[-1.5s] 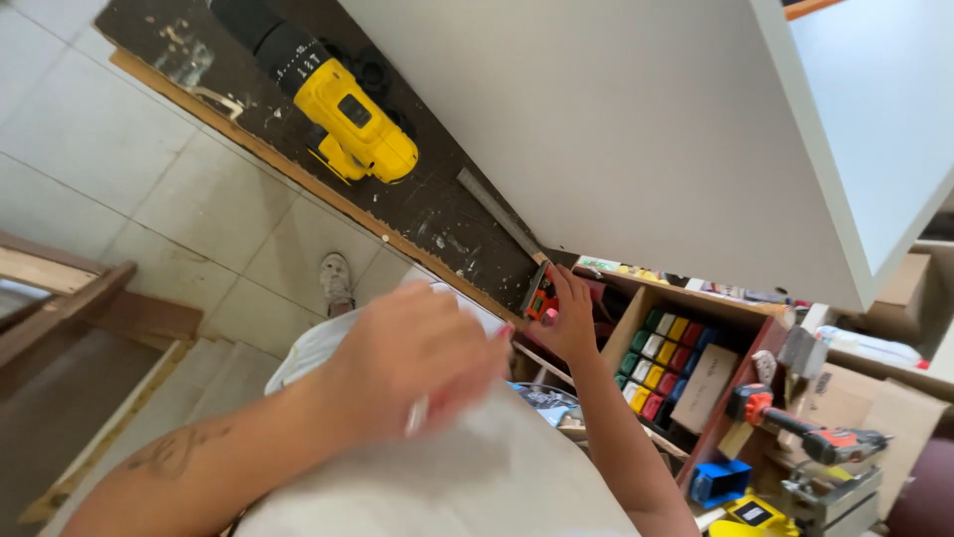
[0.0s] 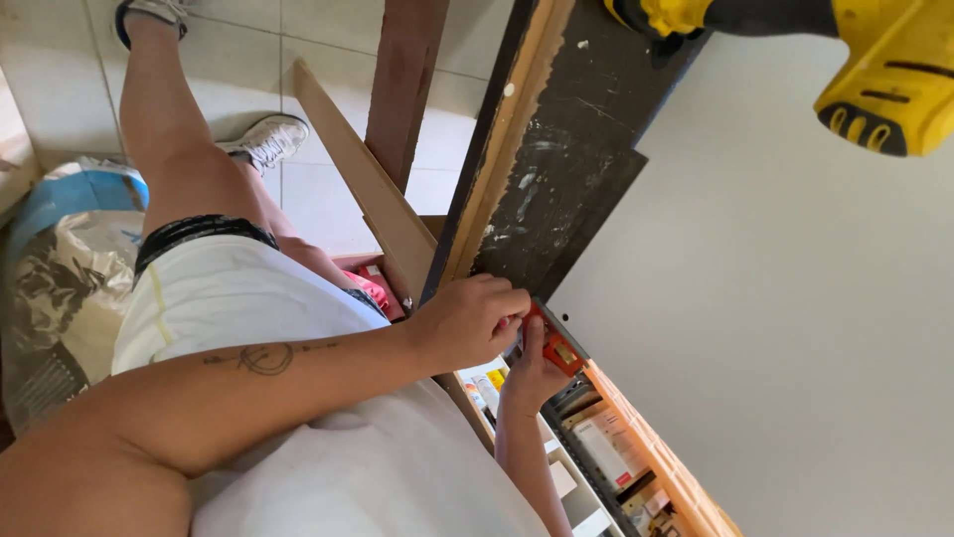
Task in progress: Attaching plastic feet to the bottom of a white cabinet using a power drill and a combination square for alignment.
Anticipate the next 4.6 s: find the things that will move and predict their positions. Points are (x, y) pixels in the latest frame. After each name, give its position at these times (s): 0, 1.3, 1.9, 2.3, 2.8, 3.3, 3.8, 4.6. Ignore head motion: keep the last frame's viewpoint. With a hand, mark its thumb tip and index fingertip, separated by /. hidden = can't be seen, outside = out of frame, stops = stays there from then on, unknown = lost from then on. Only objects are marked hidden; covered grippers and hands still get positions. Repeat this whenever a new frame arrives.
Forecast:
combination square with orange head: (549, 321) (554, 323) (554, 326) (553, 326) (556, 329) (567, 342) (569, 349) (492, 392)
red pencil: (522, 312) (546, 293) (550, 290) (549, 289) (553, 292) (567, 307) (571, 315) (478, 392)
left hand: (516, 319)/(526, 315) (533, 315)/(548, 301) (536, 314)/(547, 302) (536, 313)/(545, 302) (542, 316)/(553, 302) (556, 336)/(564, 320) (560, 342)/(567, 328) (472, 399)/(480, 394)
right hand: (529, 316)/(544, 320) (528, 326)/(553, 329) (527, 323)/(558, 326) (527, 322)/(558, 324) (529, 329)/(558, 331) (540, 340)/(573, 344) (544, 349)/(575, 350) (505, 405)/(510, 399)

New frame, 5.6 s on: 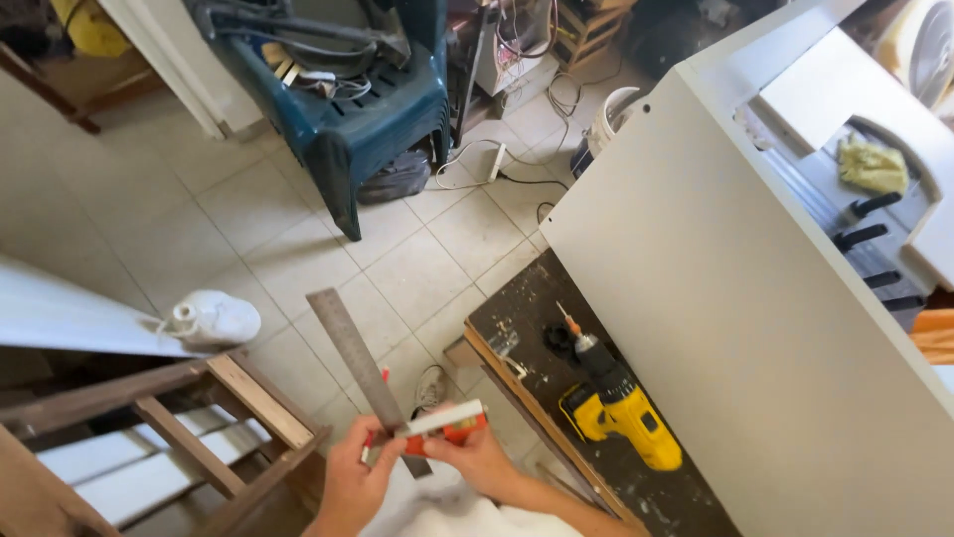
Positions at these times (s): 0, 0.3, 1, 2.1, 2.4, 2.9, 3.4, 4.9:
combination square with orange head: (402, 427) (379, 248) (518, 233) (545, 211) (552, 208) (557, 217) (555, 221) (553, 224)
red pencil: (377, 406) (351, 221) (524, 201) (562, 209) (572, 245) (569, 262) (558, 267) (558, 262)
left hand: (401, 442)/(392, 433) (362, 263)/(363, 254) (491, 215)/(502, 213) (554, 173)/(548, 209) (556, 235)/(566, 230) (563, 252)/(563, 248) (552, 257)/(556, 256) (554, 250)/(556, 246)
right hand: (424, 443)/(425, 431) (409, 334)/(417, 319) (482, 217)/(471, 208) (543, 219)/(532, 223) (548, 214)/(533, 223) (551, 218)/(536, 226) (550, 222)/(537, 230) (551, 224)/(539, 234)

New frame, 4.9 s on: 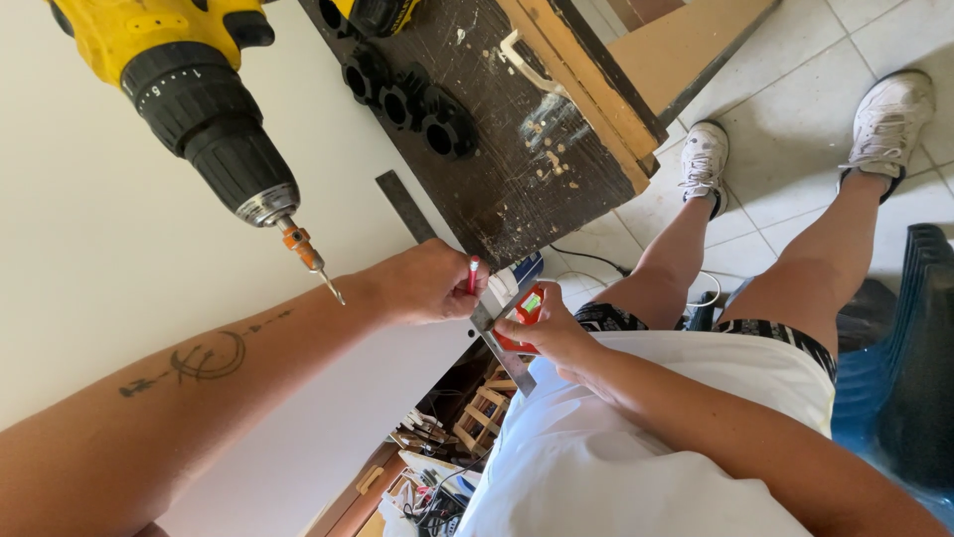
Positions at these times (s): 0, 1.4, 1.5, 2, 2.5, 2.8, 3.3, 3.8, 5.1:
combination square with orange head: (492, 316) (500, 317) (500, 318) (498, 319) (486, 327) (474, 336) (470, 335) (481, 321) (658, 348)
red pencil: (473, 276) (482, 274) (483, 275) (481, 278) (469, 283) (453, 292) (454, 287) (462, 269) (529, 469)
left hand: (473, 301)/(474, 303) (483, 296)/(481, 301) (483, 296)/(481, 301) (480, 299)/(480, 302) (468, 309)/(466, 310) (455, 317)/(454, 320) (452, 311)/(449, 316) (466, 294)/(464, 301) outside/(577, 492)
right hand: (487, 328)/(526, 291) (497, 323)/(535, 289) (497, 324)/(534, 290) (494, 327)/(531, 293) (483, 334)/(522, 299) (470, 342)/(510, 306) (465, 340)/(507, 303) (481, 329)/(517, 293) (652, 324)/(643, 257)

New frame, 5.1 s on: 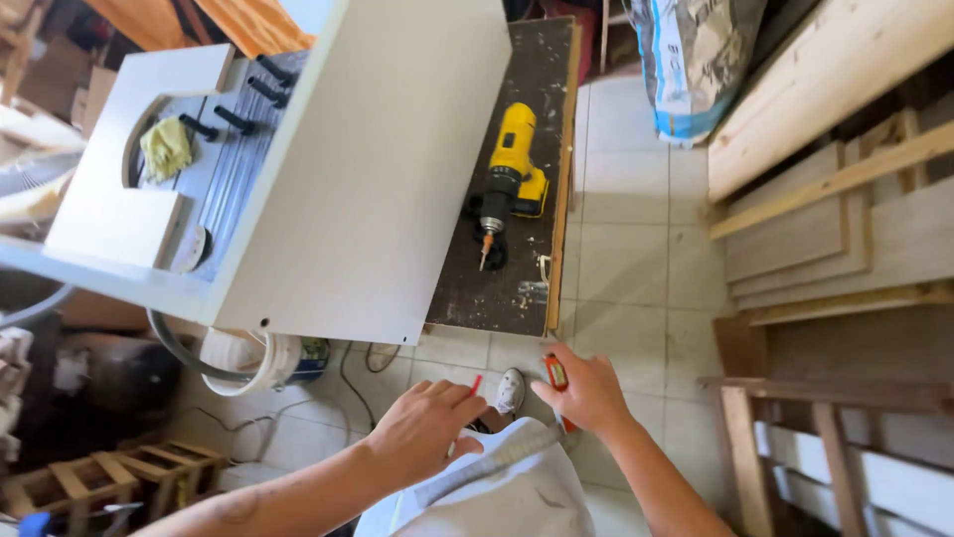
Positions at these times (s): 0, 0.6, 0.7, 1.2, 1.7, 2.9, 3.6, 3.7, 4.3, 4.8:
combination square with orange head: (555, 376) (516, 305) (518, 295) (536, 268) (522, 263) stops
red pencil: (470, 397) (472, 330) (477, 319) (478, 315) (460, 279) (461, 289) stops
yellow cordless drill: (510, 167) (510, 167) (510, 167) (510, 167) (510, 167) (521, 165) (521, 359) (518, 435) outside (490, 529)
round black plastic foot base: (493, 255) (493, 255) (493, 255) (485, 261) (509, 283) (609, 115) (443, 189) (392, 220) (296, 276) (290, 279)
left hand: (482, 448)/(482, 419) (486, 365)/(486, 341) (489, 357)/(489, 334) (500, 336)/(495, 322) (508, 304)/(473, 283) (549, 185)/(546, 193) (615, 328)/(551, 315) (598, 366)/(539, 375) (553, 483)/(498, 470) (533, 466)/(488, 466)
right hand: (535, 381)/(545, 358) (508, 282)/(519, 255) (508, 277)/(521, 248) (489, 277)/(480, 248) (503, 302)/(506, 266) (611, 112)/(597, 105) (444, 187)/(436, 176) (394, 204)/(386, 200) (295, 255)/(297, 252) (289, 259)/(293, 250)

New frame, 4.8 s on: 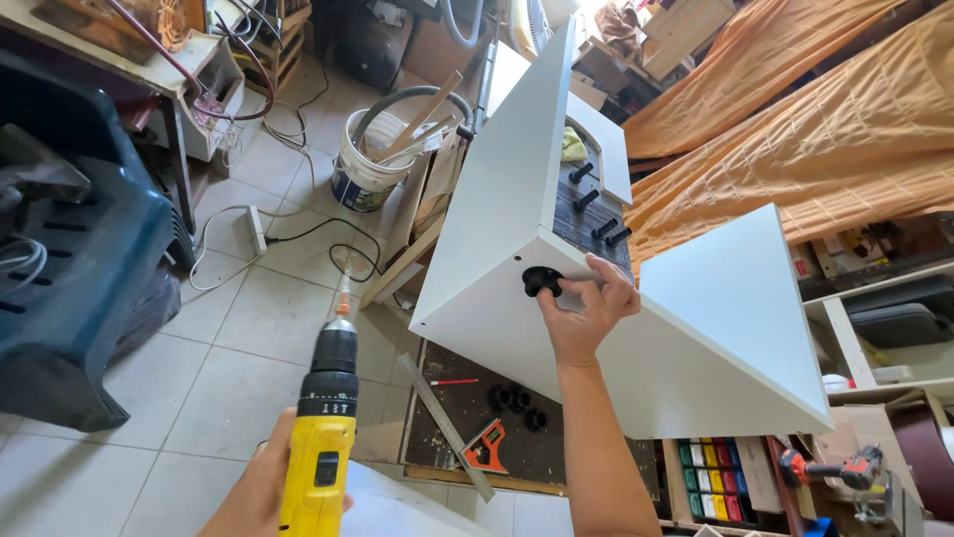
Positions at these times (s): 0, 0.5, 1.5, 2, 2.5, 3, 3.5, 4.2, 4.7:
yellow cordless drill: (320, 445) (369, 458) (458, 454) (483, 419) (495, 408) stops
left hand: (355, 484)/(332, 423) (362, 454)/(368, 429) (471, 485)/(470, 416) (497, 461)/(488, 400) (512, 465)/(494, 386) (512, 460)/(493, 387) (517, 459)/(491, 388) (517, 453)/(499, 400) (515, 451)/(499, 398)
right hand: (551, 281)/(561, 288) (552, 284)/(562, 293) (550, 278)/(560, 285) (546, 278)/(557, 287) (542, 276)/(556, 286) (543, 275)/(557, 287) (558, 289)/(593, 267) (564, 255)/(568, 241) (564, 254)/(569, 240)

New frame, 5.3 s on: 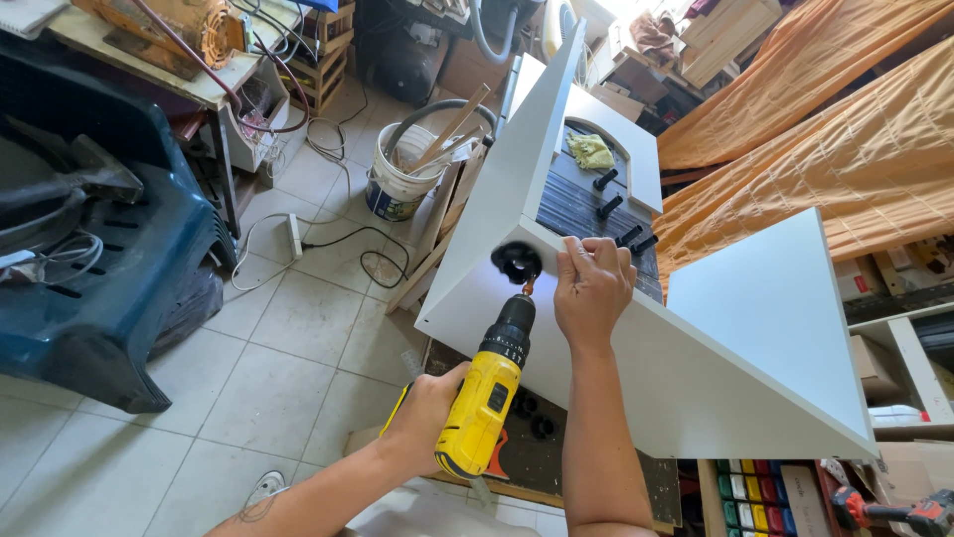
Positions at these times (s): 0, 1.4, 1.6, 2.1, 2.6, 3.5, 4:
yellow cordless drill: (481, 394) (447, 461) (407, 506) (483, 504) (554, 521) (679, 494) (660, 479)
round black plastic foot base: (516, 263) (555, 341) (591, 413) (580, 473) (611, 467) hidden hidden
left hand: (499, 441)/(491, 384) (443, 448)/(449, 458) (415, 494)/(417, 488) (499, 505)/(502, 492) (587, 507)/(582, 496) (676, 515)/(676, 490) (651, 503)/(641, 478)
right hand: (562, 248)/(570, 234) (540, 350)/(561, 338) (582, 416)/(597, 405) (578, 471)/(587, 467) (609, 492)/(609, 484) (717, 511)/(704, 496) (705, 515)/(701, 499)

